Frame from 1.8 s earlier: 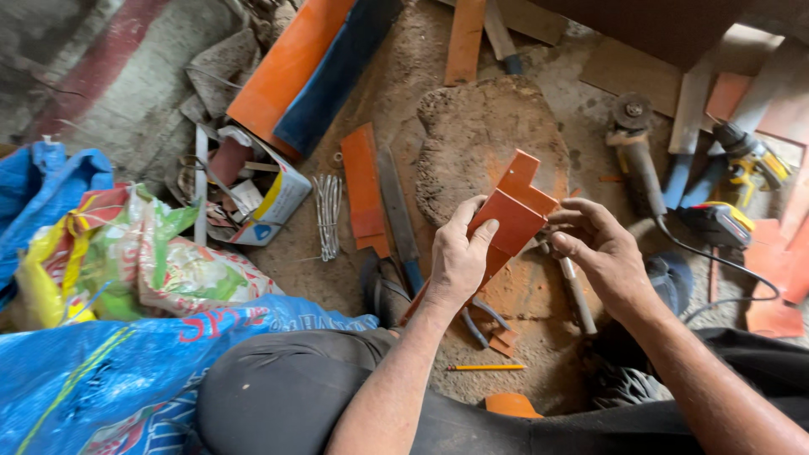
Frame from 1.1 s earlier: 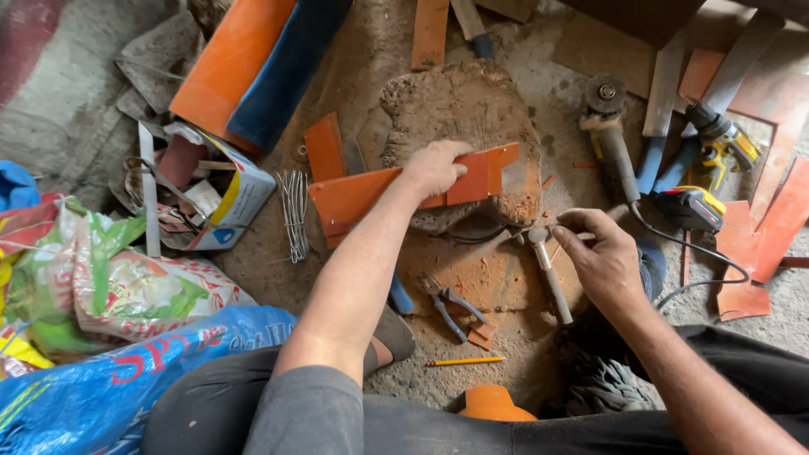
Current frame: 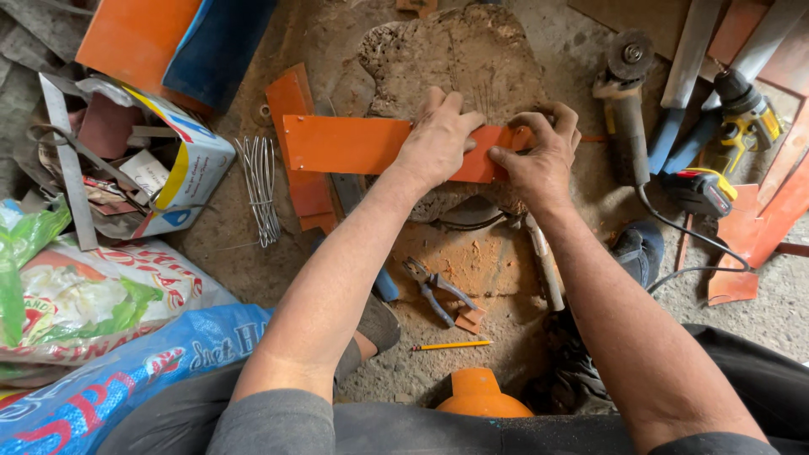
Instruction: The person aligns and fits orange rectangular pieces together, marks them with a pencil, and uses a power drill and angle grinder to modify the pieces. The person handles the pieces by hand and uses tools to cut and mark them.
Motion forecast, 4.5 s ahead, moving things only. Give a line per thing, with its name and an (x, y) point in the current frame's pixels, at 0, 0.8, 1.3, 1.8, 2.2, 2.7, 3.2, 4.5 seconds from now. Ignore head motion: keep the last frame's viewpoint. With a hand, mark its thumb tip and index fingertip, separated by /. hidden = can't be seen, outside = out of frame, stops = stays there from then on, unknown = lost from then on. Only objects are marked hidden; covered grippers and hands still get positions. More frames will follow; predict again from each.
stacked orange plastic sheath pieces: (398, 147) (403, 149) (387, 160) (388, 163) (391, 162) (391, 163) (393, 151) (386, 158)
yellow and black cordless drill: (737, 133) (737, 133) (758, 161) (779, 189) (779, 322) (712, 272) (649, 201) (590, 120)
left hand: (468, 145)/(479, 123) (472, 188)/(476, 130) (456, 205)/(464, 144) (459, 201)/(459, 129) (464, 201)/(457, 124) (464, 201)/(459, 128) (462, 188)/(459, 121) (455, 194)/(448, 138)
right hand: (492, 155)/(511, 128) (581, 127)/(602, 102) unknown

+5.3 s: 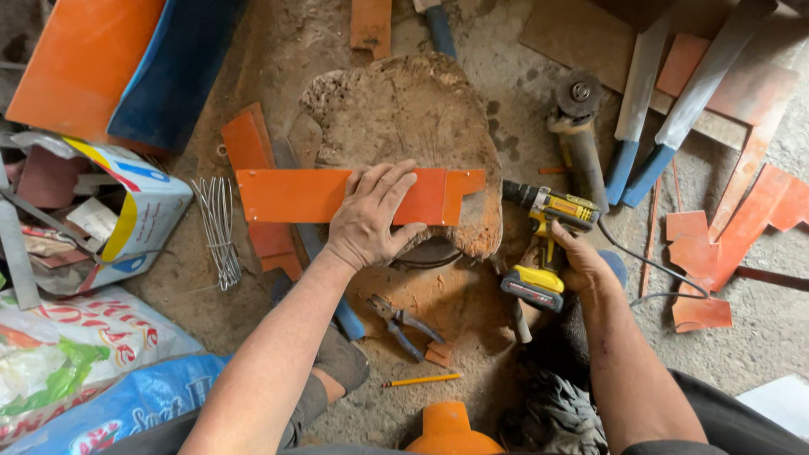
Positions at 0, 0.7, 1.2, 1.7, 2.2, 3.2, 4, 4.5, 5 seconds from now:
stacked orange plastic sheath pieces: (345, 196) (354, 197) (355, 198) (353, 196) (356, 196) (361, 196) (366, 194) (364, 184) (373, 184)
yellow and black cordless drill: (550, 230) (575, 224) (570, 224) (571, 228) (572, 208) stops
yellow pencil: (422, 380) (422, 380) (422, 380) (422, 380) (422, 380) (422, 380) (426, 382) (476, 281) (490, 192)
left hand: (419, 225)/(410, 173) (427, 228)/(416, 174) (427, 227)/(416, 174) (427, 227)/(415, 174) (429, 227)/(419, 173) (437, 226)/(422, 165) (421, 194)/(416, 153) (424, 187)/(421, 144) (432, 190)/(436, 145)
right hand: (552, 220)/(539, 226) (561, 222)/(570, 227) (550, 224)/(580, 226) (551, 249)/(558, 252) (556, 231)/(582, 215) (509, 250)/(513, 252) (449, 371)/(444, 362) (482, 287)/(489, 269) (459, 206)/(496, 196)

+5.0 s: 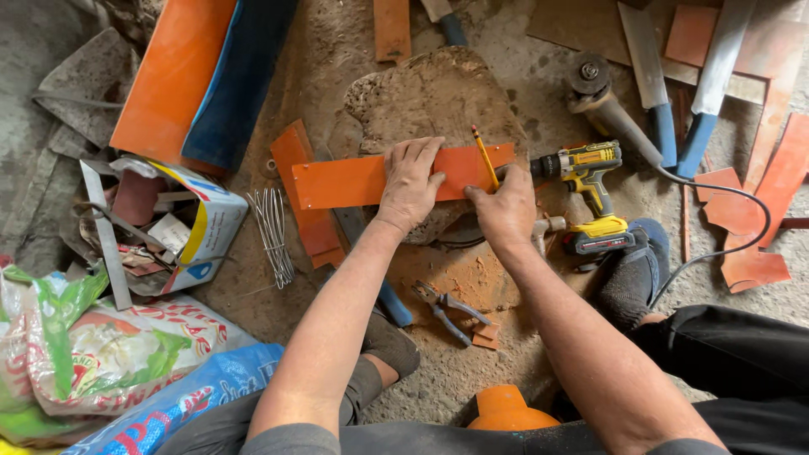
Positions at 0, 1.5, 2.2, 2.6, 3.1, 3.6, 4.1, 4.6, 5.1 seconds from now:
stacked orange plastic sheath pieces: (392, 178) (471, 335) (477, 314) (476, 309) (479, 306) (476, 307) (479, 298) (487, 311) (488, 301)
yellow pencil: (487, 162) (615, 335) (595, 273) (589, 254) (589, 259) (585, 255) (602, 259) (605, 240) (610, 236)
left hand: (442, 177)/(440, 137) (480, 301)/(476, 275) (462, 290)/(478, 260) (463, 287)/(477, 260) (471, 285)/(482, 257) (476, 279)/(484, 246) (479, 281)/(485, 248) (483, 293)/(486, 253) (442, 264)/(469, 245)
right hand: (468, 188)/(498, 176) (525, 263)/(515, 239) (536, 256)/(520, 225) (535, 251)/(522, 227) (528, 255)/(516, 233) (529, 250)/(515, 232) (532, 257)/(519, 228) (542, 237)/(526, 218) (547, 230)/(531, 214)

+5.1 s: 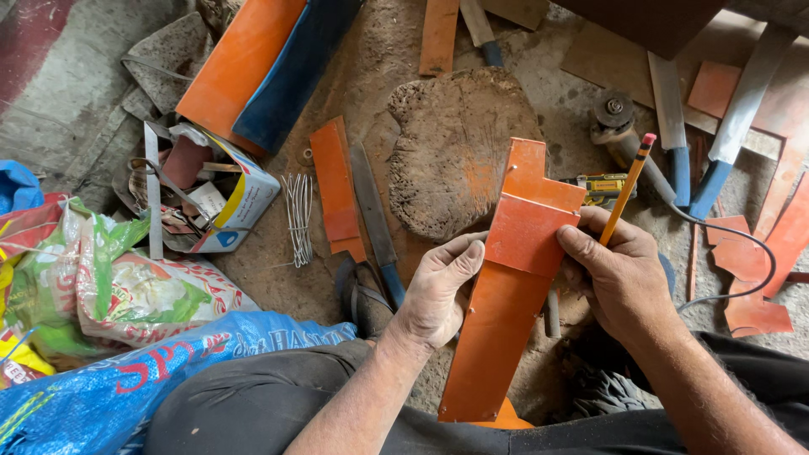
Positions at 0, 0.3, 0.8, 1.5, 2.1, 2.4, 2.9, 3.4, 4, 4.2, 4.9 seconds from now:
stacked orange plastic sheath pieces: (509, 288) (508, 289) (507, 288) (505, 289) (496, 290) (497, 291) (495, 299) (497, 304) (507, 296) stops
yellow pencil: (624, 195) (625, 195) (626, 193) (617, 201) (594, 206) (594, 207) (596, 203) (578, 211) (602, 205) stops
left hand: (474, 246)/(498, 235) (473, 248)/(494, 234) (473, 249)/(494, 235) (473, 245)/(495, 230) (506, 252)/(507, 225) (508, 251)/(511, 230) (497, 245)/(502, 227) (496, 246)/(501, 227) (469, 231)/(496, 231) stops
right hand: (568, 230)/(555, 218) (568, 232)/(553, 220) (569, 234)/(552, 220) (564, 233)/(550, 218) (549, 243)/(538, 230) (549, 244)/(539, 229) (562, 235)/(542, 230) (533, 250)/(530, 240) (553, 247)/(545, 229) (554, 250)/(545, 234) (554, 251)/(547, 236)

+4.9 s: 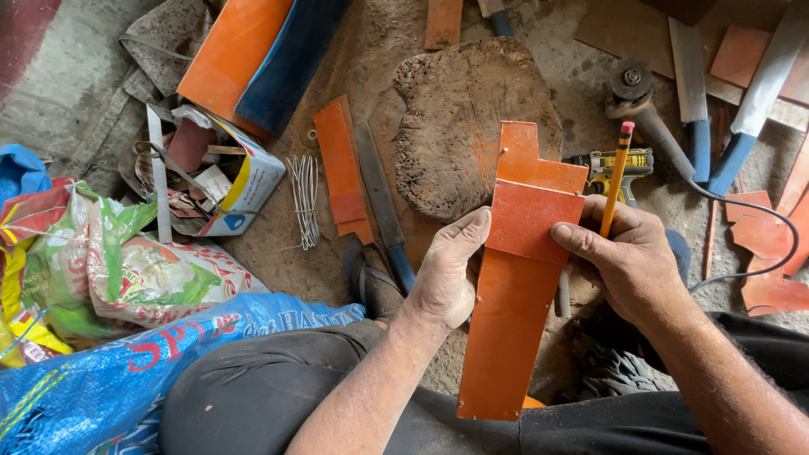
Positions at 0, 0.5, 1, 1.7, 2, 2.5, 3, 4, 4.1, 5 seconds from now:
stacked orange plastic sheath pieces: (517, 278) (515, 275) (510, 282) (490, 279) (494, 279) stops
yellow pencil: (614, 185) (609, 192) (595, 195) (685, 215) (678, 225) (648, 234) (678, 245) (660, 241) (675, 242) (698, 238)
left hand: (480, 213)/(508, 210) (515, 226)/(523, 211) (509, 221)/(512, 215) (502, 222)/(500, 221) (508, 226)/(503, 228) (522, 237)/(508, 239) (515, 234)/(506, 237) (521, 239)/(510, 240) (517, 237)/(510, 238) (510, 230)/(509, 227)
right hand: (565, 229)/(558, 215) (558, 232)/(554, 220) (547, 232)/(544, 219) (620, 198)/(618, 197) (605, 209)/(604, 201) (583, 219)/(578, 204) (601, 225)/(602, 215) (586, 228)/(586, 215) (599, 227)/(600, 216) (612, 221)/(609, 214)

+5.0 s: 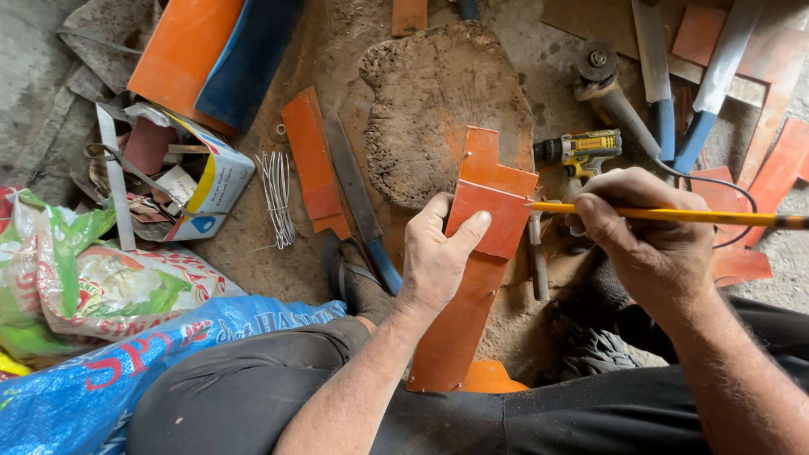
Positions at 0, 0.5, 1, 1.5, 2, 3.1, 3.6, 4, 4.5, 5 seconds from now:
yellow pencil: (670, 215) (679, 208) (679, 206) (672, 250) (633, 283) (626, 279) (624, 281) (626, 280) (625, 283) (630, 286)
left hand: (485, 217)/(484, 213) (468, 205)/(467, 201) (457, 202)/(462, 191) (444, 200)/(456, 181) stops
right hand: (585, 202)/(582, 195) (593, 191)/(602, 182) (599, 195)/(596, 196) (575, 222)/(571, 213) (538, 245)/(531, 231) (537, 242)/(529, 224) stops

